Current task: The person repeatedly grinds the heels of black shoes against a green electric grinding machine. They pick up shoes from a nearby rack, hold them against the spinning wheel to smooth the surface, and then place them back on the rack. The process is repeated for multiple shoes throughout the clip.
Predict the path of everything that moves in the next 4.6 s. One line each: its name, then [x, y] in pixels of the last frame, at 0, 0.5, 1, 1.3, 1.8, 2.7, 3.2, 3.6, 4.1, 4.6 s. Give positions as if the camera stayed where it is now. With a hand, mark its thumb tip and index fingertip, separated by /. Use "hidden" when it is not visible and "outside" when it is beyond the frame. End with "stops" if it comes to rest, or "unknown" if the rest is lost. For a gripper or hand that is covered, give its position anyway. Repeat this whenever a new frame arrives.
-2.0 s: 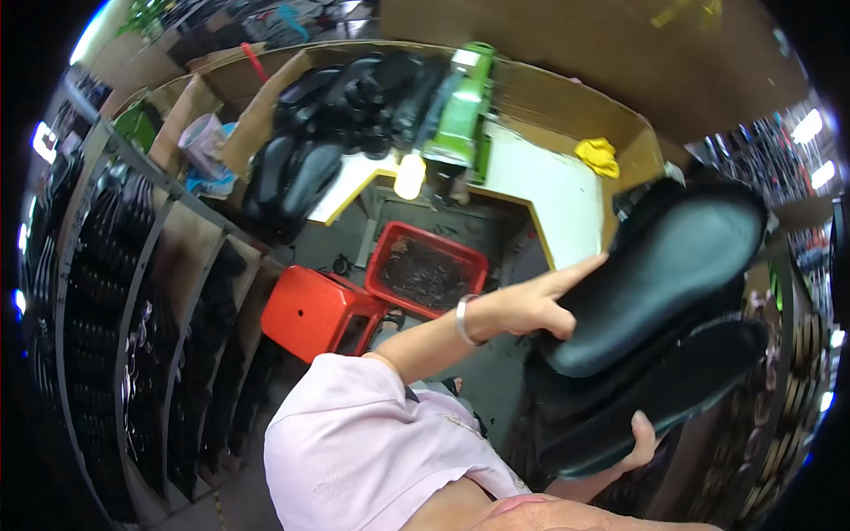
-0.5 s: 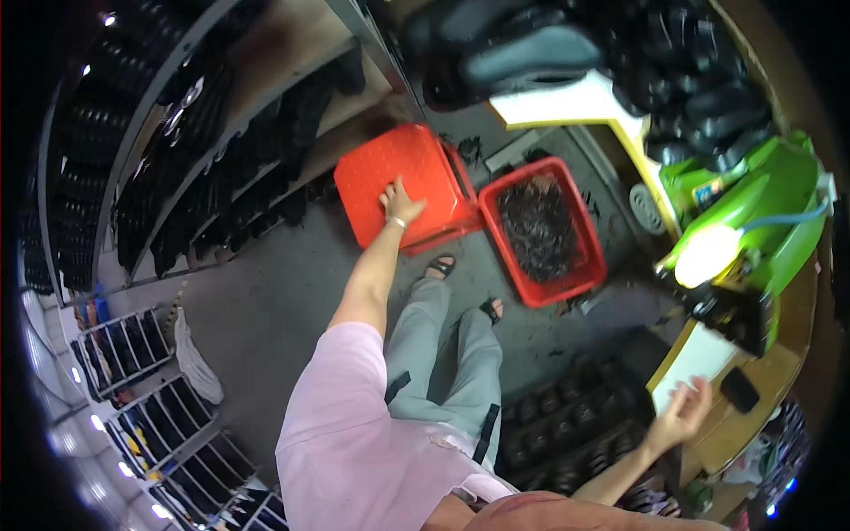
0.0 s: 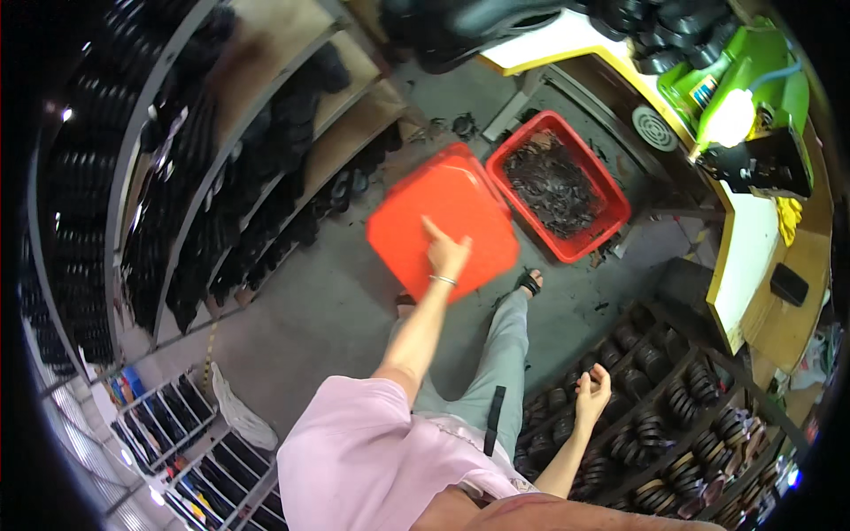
red plastic stool: [438, 231] [474, 272] [504, 249] [509, 230] [509, 211] [512, 215] [506, 214] [521, 223] stops
black shoe sole: [489, 19] [489, 19] [489, 19] [489, 19] [489, 19] [489, 19] [489, 19] [517, 1] [587, 130] [646, 213]
left hand: [468, 239]/[420, 217] [491, 295]/[471, 265] [512, 315]/[488, 307] [486, 251]/[472, 239] [504, 144]/[500, 138] [538, 91]/[518, 59] [517, 77]/[526, 70] [493, 38]/[494, 12] [538, 119]/[540, 98] [628, 194]/[642, 168]
right hand: [585, 374]/[595, 365] [593, 355]/[601, 347] [549, 280]/[562, 260] [487, 235]/[507, 229] [499, 219]/[502, 228] [510, 225]/[522, 225] [498, 229]/[508, 232] [546, 216]/[551, 215] [630, 209]/[657, 194] [674, 266]/[689, 265]

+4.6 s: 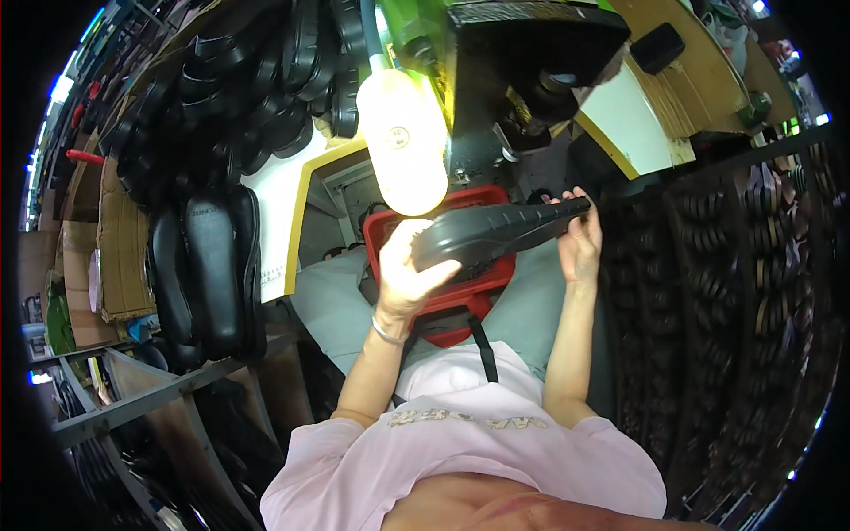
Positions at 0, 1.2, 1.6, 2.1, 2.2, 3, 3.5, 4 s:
black shoe sole: [497, 228] [498, 197] [466, 206] [419, 223] [417, 223] [469, 203] [471, 214] [500, 202]
left hand: [459, 269]/[440, 227] [453, 238]/[422, 202] [409, 243]/[376, 226] [364, 260]/[334, 248] [356, 263]/[328, 252] [469, 227]/[452, 198] [481, 220]/[462, 203] [456, 227]/[436, 209]
right hand: [571, 219]/[580, 189] [576, 182]/[610, 141] [539, 191]/[573, 144] [502, 202]/[532, 158] [495, 206]/[526, 161] [477, 212]/[503, 180] [508, 223]/[510, 206] [568, 197]/[598, 174]

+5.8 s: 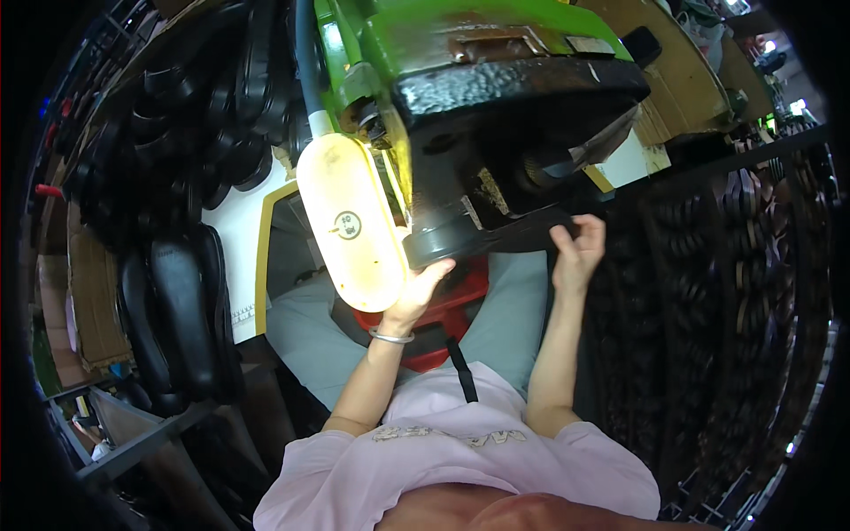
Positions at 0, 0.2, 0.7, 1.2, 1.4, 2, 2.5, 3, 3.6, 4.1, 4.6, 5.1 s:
black shoe sole: [486, 236] [504, 228] [412, 249] [477, 245] [529, 228] [553, 37] hidden hidden hidden hidden hidden hidden
black shoe sole: [260, 74] [260, 74] [260, 74] [260, 74] [260, 74] [275, 18] [374, 328] [458, 232] [369, 266] [433, 230] [456, 241] [478, 224]
left hand: [458, 265]/[426, 237] [442, 271]/[408, 238] [329, 305]/[301, 287] [423, 293]/[405, 286] [494, 283]/[509, 272] [267, 88]/[243, 81] [317, 396]/[293, 357] [411, 272]/[379, 246] [313, 308]/[286, 281] [430, 252]/[413, 238] [437, 257]/[419, 237] [446, 252]/[416, 219]
right hand: [549, 232]/[572, 221] [584, 216]/[613, 206] [475, 237]/[527, 181] [563, 223]/[592, 178] [531, 217]/[545, 177] [546, 98]/[559, 88] [478, 298]/[474, 228] [520, 218]/[560, 175] [434, 248]/[469, 204] [444, 243]/[469, 207] [499, 243]/[515, 214] [545, 216]/[571, 185]

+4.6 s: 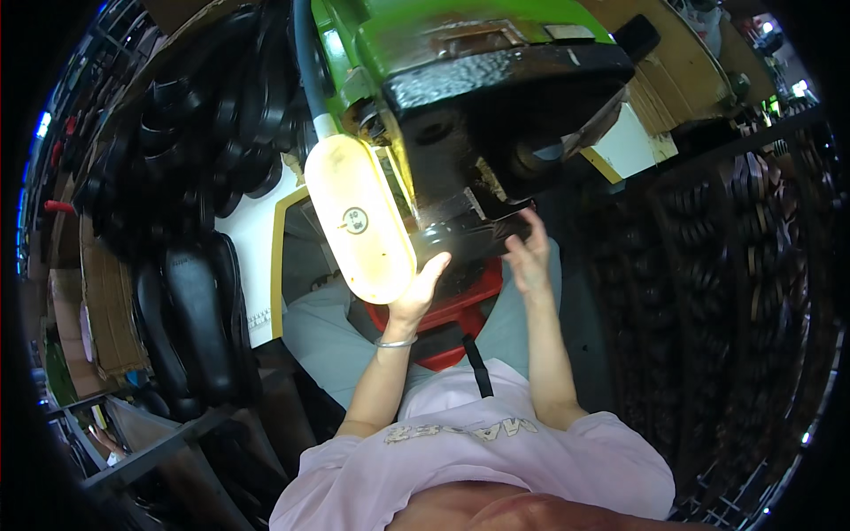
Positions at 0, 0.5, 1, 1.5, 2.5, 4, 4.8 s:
black shoe sole: [465, 239] [486, 221] [497, 222] [461, 233] [452, 240] [482, 235] [415, 280]
left hand: [447, 255]/[428, 236] [454, 249]/[423, 218] [444, 245]/[405, 221] [393, 268]/[372, 257] [390, 273]/[362, 260] [465, 263]/[433, 239] [389, 328]/[372, 322]
right hand: [508, 239]/[523, 209] [552, 209]/[576, 176] [570, 209]/[598, 177] [548, 217]/[575, 172] [518, 232]/[552, 187] [532, 228]/[544, 215] [477, 255]/[523, 203]

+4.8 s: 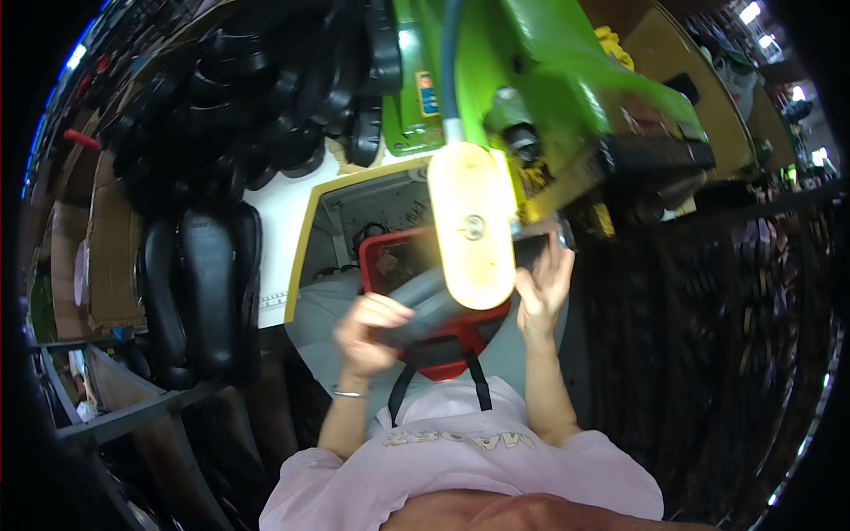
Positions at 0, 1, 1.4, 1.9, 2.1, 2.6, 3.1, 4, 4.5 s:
black shoe sole: [449, 289] [619, 102] hidden hidden hidden hidden hidden hidden hidden
black shoe sole: [365, 130] [333, 202] [474, 280] [479, 259] [437, 267] [466, 250] [478, 257] [505, 257] [435, 275]
left hand: [411, 331]/[398, 323] [326, 263]/[301, 235] [421, 320]/[408, 290] [424, 290]/[401, 262] [379, 303]/[356, 273] [426, 281]/[418, 254] [462, 265]/[450, 250] [417, 277]/[400, 257] [350, 309]/[328, 291]
right hand: [511, 275]/[559, 234] [634, 177]/[647, 177] [546, 269]/[571, 221] [543, 241]/[574, 204] [515, 249]/[545, 214] [485, 255]/[522, 227] [485, 272]/[483, 248] [572, 251]/[609, 212] [494, 273]/[529, 233]

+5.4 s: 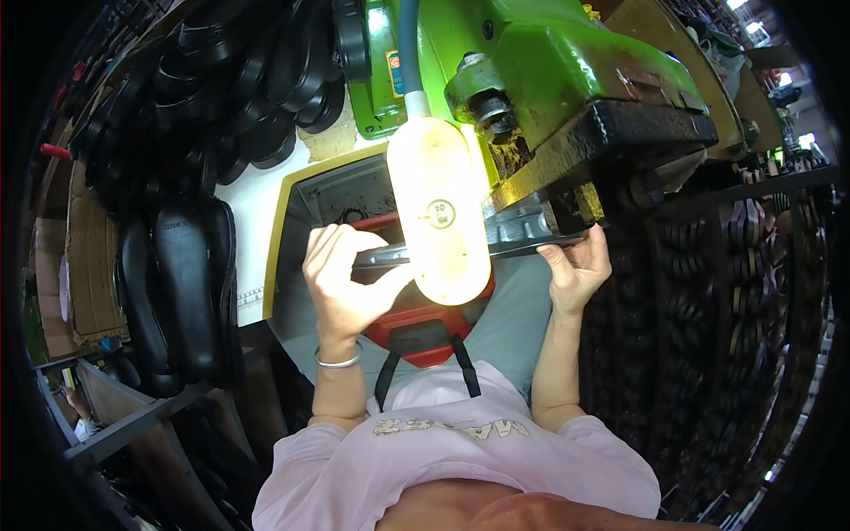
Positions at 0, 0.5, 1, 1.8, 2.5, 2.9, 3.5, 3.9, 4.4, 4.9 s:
black shoe sole: [473, 244] [413, 258] [460, 238] [485, 236] [472, 294] [492, 270] [517, 229] [530, 215] [494, 227] [493, 258]
left hand: [415, 262]/[380, 255] [366, 285]/[331, 281] [450, 256]/[426, 234] [397, 267]/[375, 240] [436, 303]/[457, 288] [402, 266]/[403, 260] [442, 254]/[418, 227] [475, 241]/[445, 218] [426, 252]/[385, 234] [402, 287]/[394, 271]
right hand: [535, 243]/[579, 204] [479, 252]/[500, 217] [467, 246]/[484, 213] [558, 229]/[585, 218] [509, 296]/[485, 272] [595, 248]/[545, 242] [595, 233]/[618, 190] [618, 207]/[628, 173] [578, 212]/[598, 178] [520, 282]/[565, 235]

